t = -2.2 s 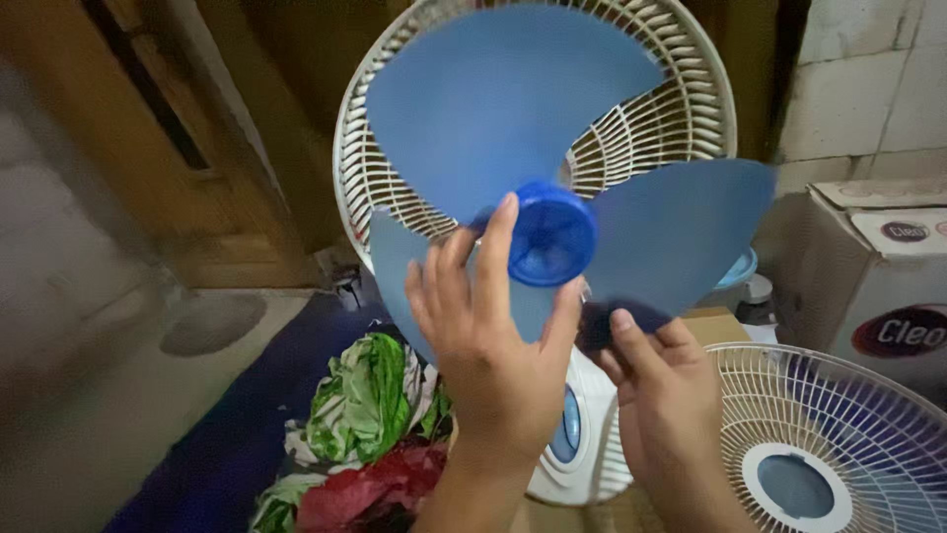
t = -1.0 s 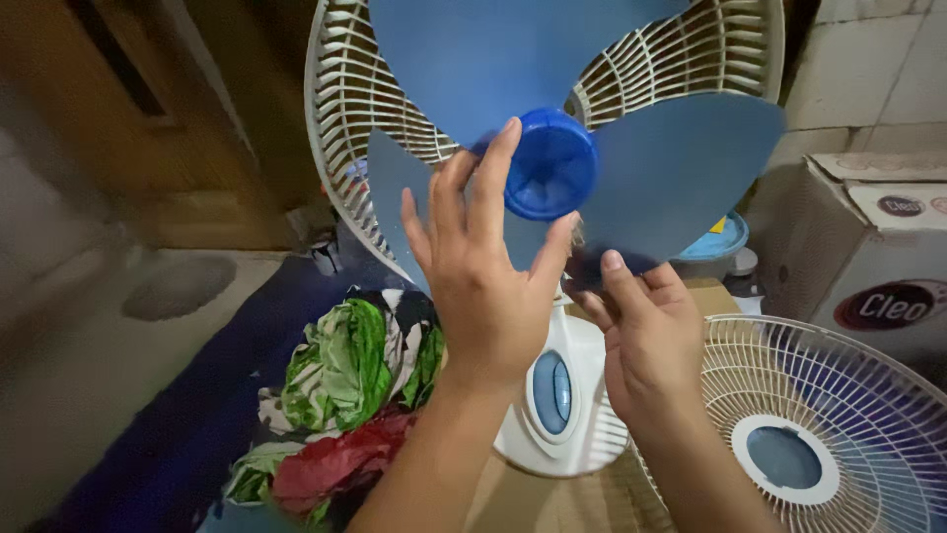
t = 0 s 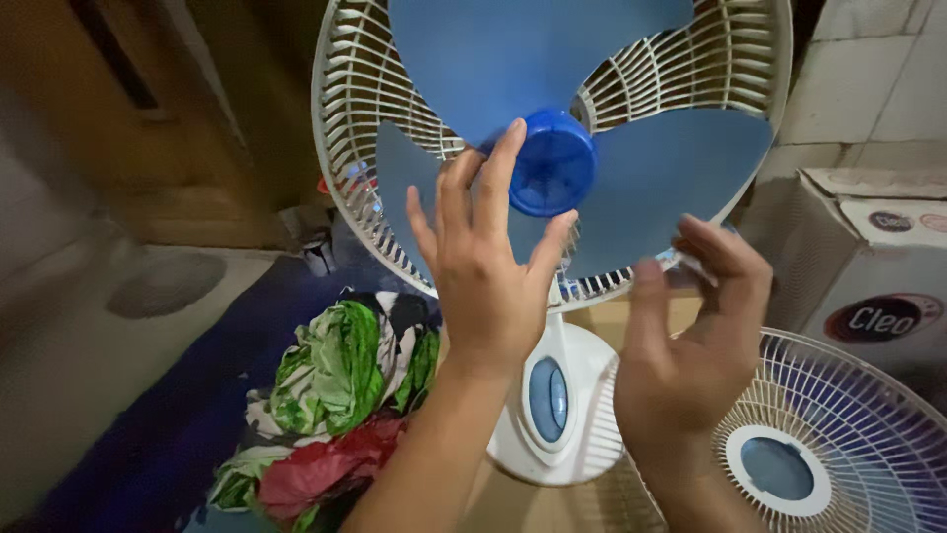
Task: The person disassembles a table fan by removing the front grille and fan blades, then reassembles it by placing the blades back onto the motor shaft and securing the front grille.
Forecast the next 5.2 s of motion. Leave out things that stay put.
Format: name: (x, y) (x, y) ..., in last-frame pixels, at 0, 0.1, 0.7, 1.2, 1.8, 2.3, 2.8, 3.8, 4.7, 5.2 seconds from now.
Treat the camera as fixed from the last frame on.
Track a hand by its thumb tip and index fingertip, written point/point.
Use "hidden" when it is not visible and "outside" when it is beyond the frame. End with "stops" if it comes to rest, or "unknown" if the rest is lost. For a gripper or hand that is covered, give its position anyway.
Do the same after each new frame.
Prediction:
blue three-blade fan propeller: (550, 163) (552, 162) (530, 162) (524, 157) (512, 157) (495, 144) (509, 147) (476, 144) (483, 164) (476, 149)
left hand: (576, 217)/(514, 127) (579, 221)/(520, 129) (533, 259)/(476, 181) (552, 311)/(543, 295) (556, 300)/(549, 293) (555, 293)/(546, 293) (589, 370)/(598, 374) (486, 159)/(503, 167) (486, 165)/(499, 166) (384, 333)/(405, 303)
right hand: (644, 267)/(695, 229) (604, 248)/(624, 180) (563, 219)/(540, 150) (569, 215)/(525, 140) (559, 208)/(508, 134) (541, 190)/(495, 112) (558, 202)/(513, 124) (549, 192)/(510, 113) (558, 197)/(529, 129) (655, 369)/(668, 310)

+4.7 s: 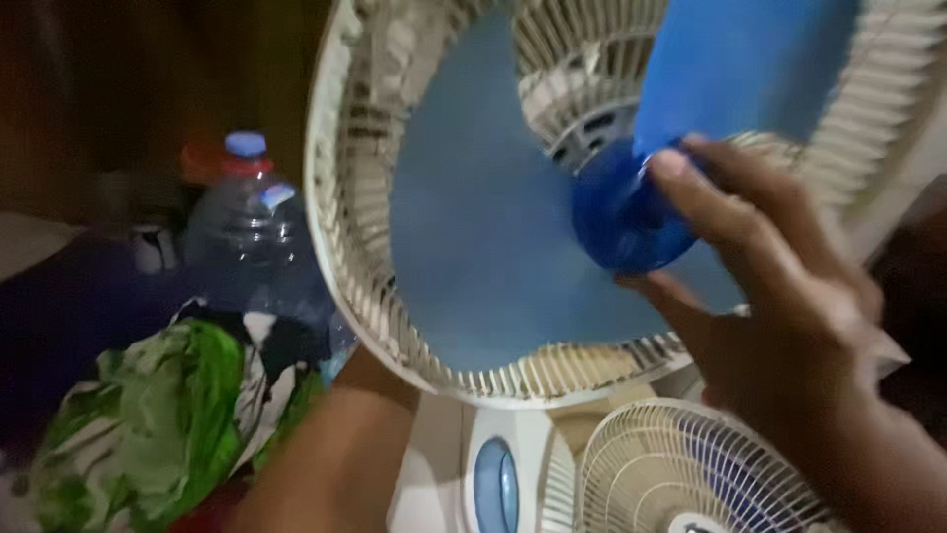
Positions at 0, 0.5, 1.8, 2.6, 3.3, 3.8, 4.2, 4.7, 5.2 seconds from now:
blue three-blade fan propeller: (633, 204) (612, 172) (612, 172) (612, 172) (612, 172) (612, 172) (612, 172) (612, 172) (649, 188)
small cream blade lock nut: hidden hidden hidden (647, 198) (653, 211) (644, 202) (651, 212) (665, 206) (736, 253)
left hand: (451, 186)/(461, 191) (291, 421)/(330, 366) outside outside outside outside outside outside (686, 324)/(756, 161)
right hand: (618, 264)/(651, 161) outside/(793, 471) outside (636, 244)/(693, 150) (637, 243)/(668, 166) (620, 238)/(677, 179) (643, 265)/(681, 182) (649, 254)/(674, 178) (709, 304)/(809, 217)

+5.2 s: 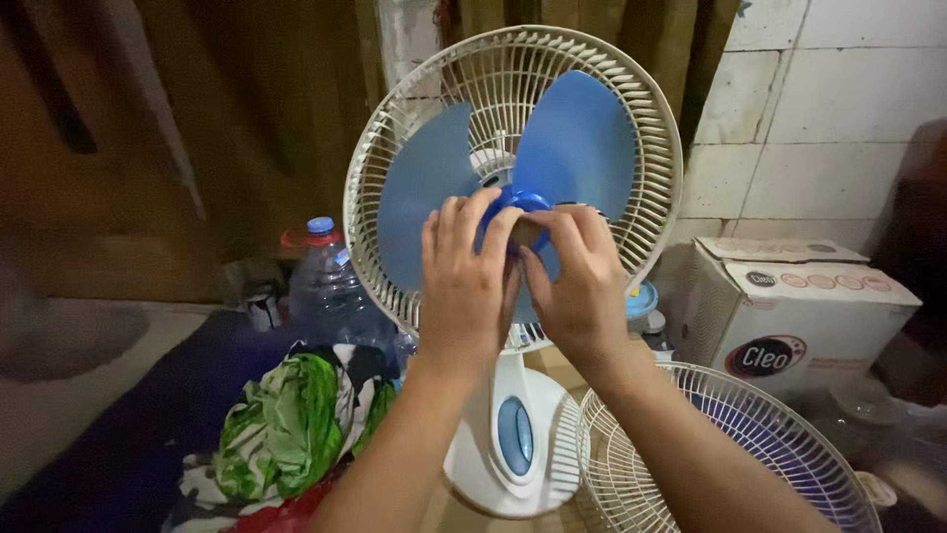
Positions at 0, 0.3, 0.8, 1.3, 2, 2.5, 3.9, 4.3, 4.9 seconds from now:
blue three-blade fan propeller: (518, 210) (523, 203) (513, 205) (510, 212) (515, 211) (514, 211) (513, 212) (500, 195) (500, 195)
white front fan grille: (713, 477) (713, 477) (713, 477) (713, 477) (713, 477) (713, 477) (713, 477) (713, 477) (733, 430)
small cream blade lock nut: (524, 231) (525, 214) (517, 207) (514, 211) (517, 207) (517, 208) (518, 210) (502, 213) (502, 213)
left hand: (521, 259)/(514, 204) (518, 256)/(513, 205) (515, 239)/(505, 192) (523, 247)/(508, 198) (509, 252)/(508, 215) (517, 255)/(507, 203) (510, 259)/(488, 201) (517, 278)/(470, 208) (594, 482)/(580, 426)
right hand: (527, 250)/(534, 216) (528, 239)/(548, 209) (536, 240)/(535, 200) (531, 305)/(540, 253) (524, 284)/(539, 229) (531, 279)/(550, 218) (506, 247)/(517, 216) (573, 312)/(591, 284) outside/(927, 485)

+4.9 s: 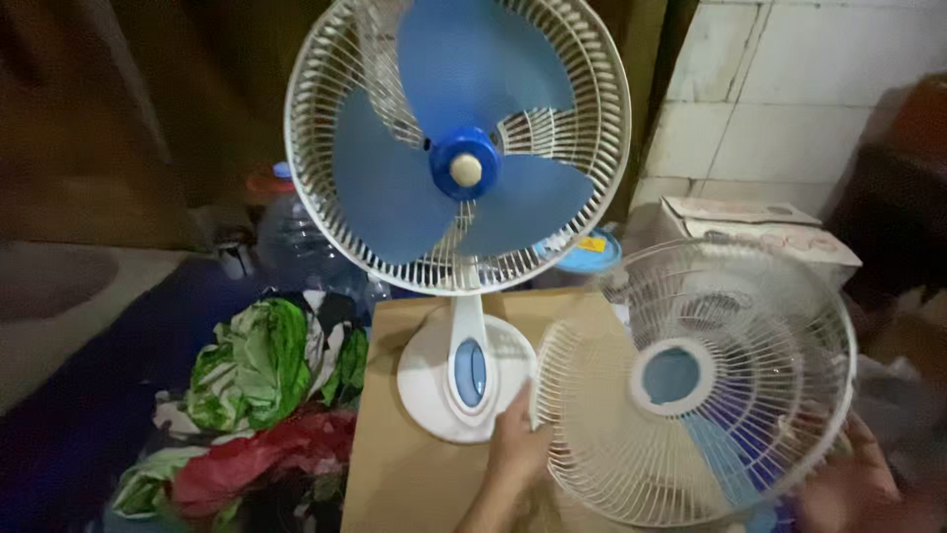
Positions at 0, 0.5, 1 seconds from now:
white front fan grille: (688, 382) (593, 246) (470, 133)
left hand: (553, 421)/(543, 373) (474, 349)/(513, 354) (371, 189)/(291, 146)
right hand: (922, 454)/(844, 422) (736, 281)/(706, 264) (629, 140)/(618, 163)

